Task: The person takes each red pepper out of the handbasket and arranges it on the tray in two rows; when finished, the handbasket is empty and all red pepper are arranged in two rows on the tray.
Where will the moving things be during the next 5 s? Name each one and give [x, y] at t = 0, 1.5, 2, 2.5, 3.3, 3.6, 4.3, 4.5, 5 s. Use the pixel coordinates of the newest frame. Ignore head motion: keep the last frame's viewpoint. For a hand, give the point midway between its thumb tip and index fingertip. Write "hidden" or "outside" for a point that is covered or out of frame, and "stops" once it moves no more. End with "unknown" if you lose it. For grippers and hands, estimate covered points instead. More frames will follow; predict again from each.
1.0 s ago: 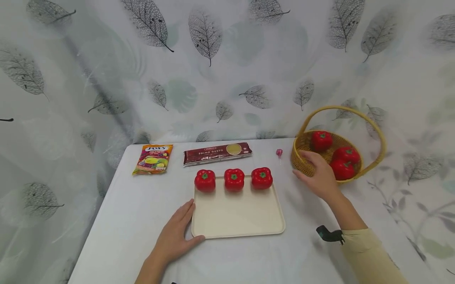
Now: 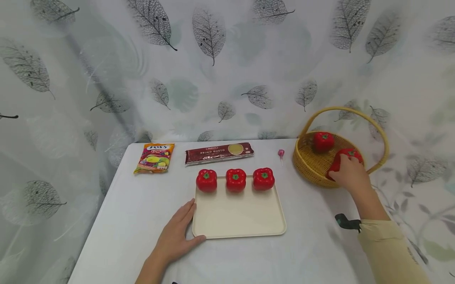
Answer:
red bell pepper: [335, 170] [330, 168] [329, 164] [326, 157] [307, 158] [300, 160] [276, 172] [268, 175] [249, 187]
right hand: [340, 166] [333, 168] [329, 160] [330, 151] [310, 154] [302, 157] [276, 171] [268, 176] [247, 186]

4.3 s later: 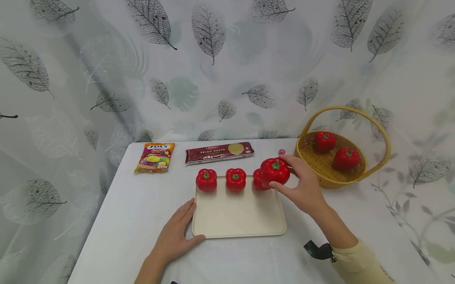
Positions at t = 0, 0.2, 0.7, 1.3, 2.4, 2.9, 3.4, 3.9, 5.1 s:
red bell pepper: [274, 172] [266, 176] [247, 187] [224, 200] [208, 212] [208, 213] stops
right hand: [276, 171] [268, 176] [246, 186] [224, 200] [208, 211] [207, 212] [206, 214] [205, 215] [236, 187]

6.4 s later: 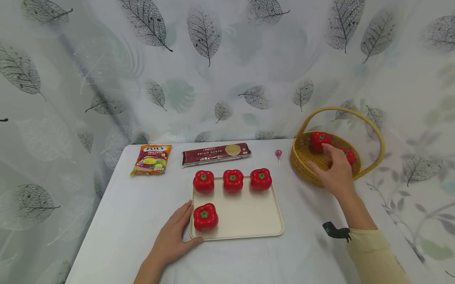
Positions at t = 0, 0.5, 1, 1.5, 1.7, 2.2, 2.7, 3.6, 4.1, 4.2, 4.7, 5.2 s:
red bell pepper: [348, 156] [348, 156] [339, 156] [338, 156] [337, 155] [335, 156] [334, 154] [326, 153] [316, 155] [315, 156] [297, 165] [281, 176]
right hand: [318, 154] [333, 147] [341, 148] [341, 152] [340, 153] [339, 153] [339, 151] [330, 149] [320, 152] [319, 153] [302, 164] [283, 177]

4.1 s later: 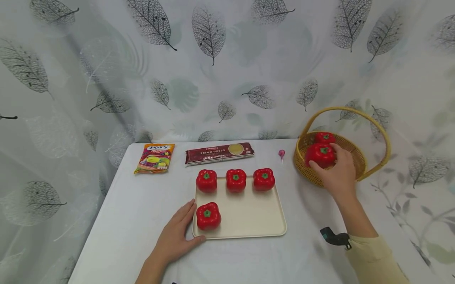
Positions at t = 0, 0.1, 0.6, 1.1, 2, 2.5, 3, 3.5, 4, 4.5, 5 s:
red bell pepper: [321, 155] [319, 156] [301, 164] [284, 176] [252, 199] [244, 206] [240, 207] stops
right hand: [325, 152] [323, 153] [306, 164] [287, 177] [252, 200] [244, 207] [240, 209] [240, 209] [241, 209] [245, 204] [264, 189]

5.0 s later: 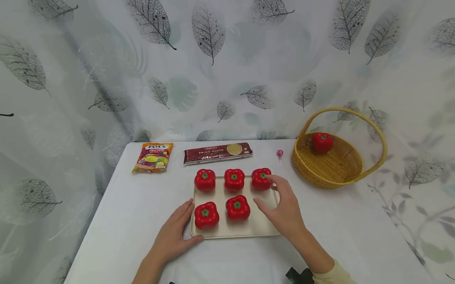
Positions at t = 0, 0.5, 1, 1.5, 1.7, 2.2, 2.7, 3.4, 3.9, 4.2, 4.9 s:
right hand: [262, 188] [291, 163] [312, 148] [327, 139] [329, 137] [328, 136] stops

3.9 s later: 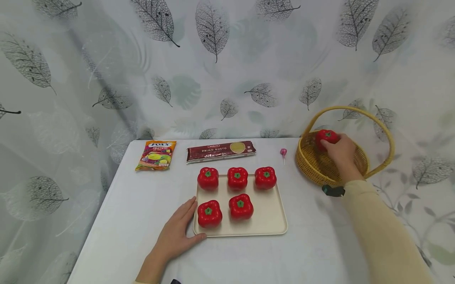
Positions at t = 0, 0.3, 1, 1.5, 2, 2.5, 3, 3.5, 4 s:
red bell pepper: [326, 139] [326, 138] [325, 140] [315, 150] [302, 168] [290, 187] [277, 198] [272, 201] [271, 201]
right hand: [333, 137] [334, 136] [331, 137] [324, 151] [311, 171] [298, 190] [283, 201] [278, 204] [276, 204]

